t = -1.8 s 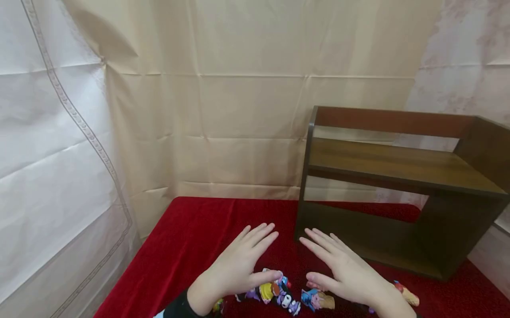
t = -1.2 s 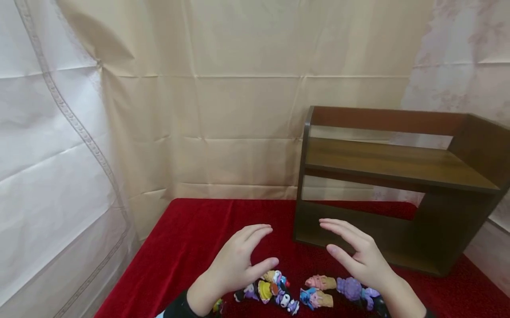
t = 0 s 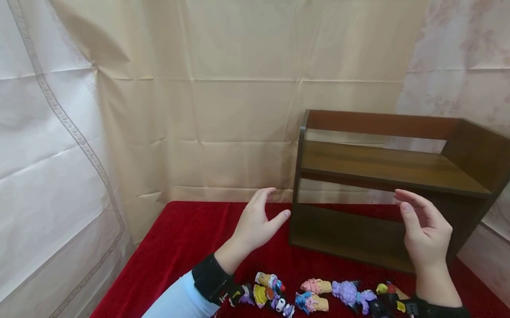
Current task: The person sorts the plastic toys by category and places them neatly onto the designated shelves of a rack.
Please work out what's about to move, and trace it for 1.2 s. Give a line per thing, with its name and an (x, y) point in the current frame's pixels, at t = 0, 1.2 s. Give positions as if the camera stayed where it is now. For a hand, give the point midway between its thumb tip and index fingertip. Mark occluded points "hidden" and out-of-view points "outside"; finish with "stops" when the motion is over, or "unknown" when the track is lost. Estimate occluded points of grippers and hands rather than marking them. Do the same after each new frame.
left hand: (283, 201) (293, 195)
right hand: (403, 199) (492, 210)

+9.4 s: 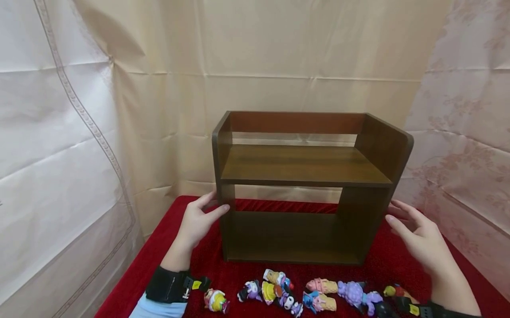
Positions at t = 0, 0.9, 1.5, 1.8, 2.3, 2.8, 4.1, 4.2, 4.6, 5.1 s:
green alien ice cream cone toy with red trim: (399, 294) (399, 294) (399, 294) (399, 294) (399, 294) (399, 294) (398, 297) (398, 296) (395, 282) (388, 263)
right hand: (390, 209) (402, 227) (399, 253) (398, 266) (392, 276) (390, 281) (392, 293) (392, 292) (388, 278) (384, 263)

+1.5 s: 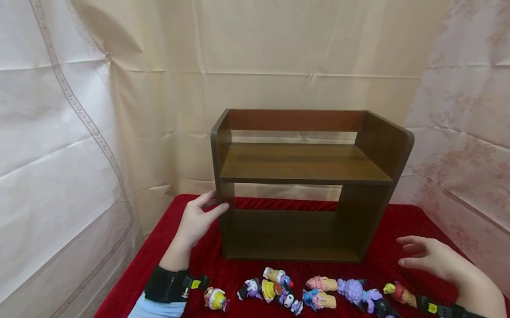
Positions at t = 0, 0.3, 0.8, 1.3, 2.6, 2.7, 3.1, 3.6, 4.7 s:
green alien ice cream cone toy with red trim: (399, 293) (399, 293) (399, 293) (399, 293) (398, 294) (398, 294) (395, 279) (389, 261) (383, 234)
right hand: (399, 250) (398, 264) (392, 274) (390, 279) (392, 291) (392, 290) (388, 276) (384, 261) (380, 235)

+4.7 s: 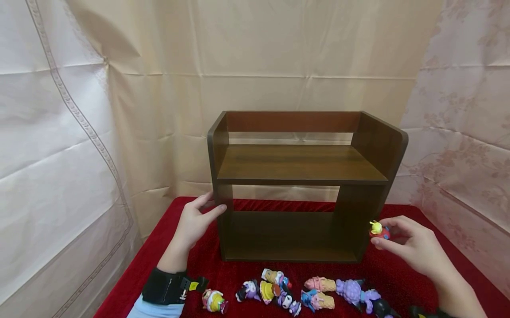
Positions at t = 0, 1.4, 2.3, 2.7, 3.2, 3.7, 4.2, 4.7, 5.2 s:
green alien ice cream cone toy with red trim: (380, 234) (388, 189) (379, 165) (371, 162) (369, 161) (368, 162) (364, 158) (361, 155) (360, 155)
right hand: (377, 234) (388, 188) (380, 161) (371, 159) (369, 161) (372, 162) (368, 159) (363, 157) (363, 156)

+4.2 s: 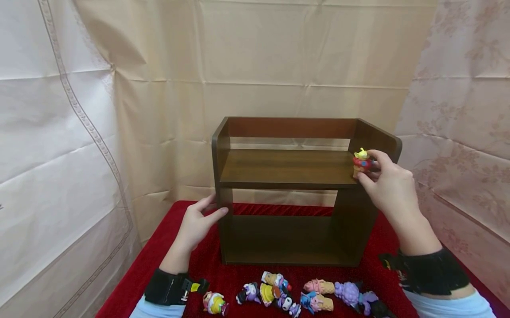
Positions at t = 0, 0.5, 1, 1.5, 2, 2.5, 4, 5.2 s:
right hand: (364, 163) (360, 161) (359, 160) (360, 161) (363, 161) (369, 161) (327, 225) (312, 280)

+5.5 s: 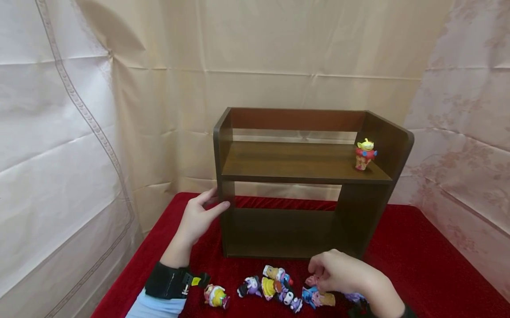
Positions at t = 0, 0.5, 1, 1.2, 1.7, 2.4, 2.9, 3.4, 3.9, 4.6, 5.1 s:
blue Stitch ice cream cone toy: (318, 298) (318, 298) (318, 299) (318, 301) (317, 303) (312, 305) (310, 306) (311, 306) (314, 296) (307, 259) (308, 240)
right hand: (313, 283) (313, 292) (315, 293) (315, 295) (314, 300) (310, 303) (305, 304) (306, 305) (308, 294) (305, 260) (308, 244)

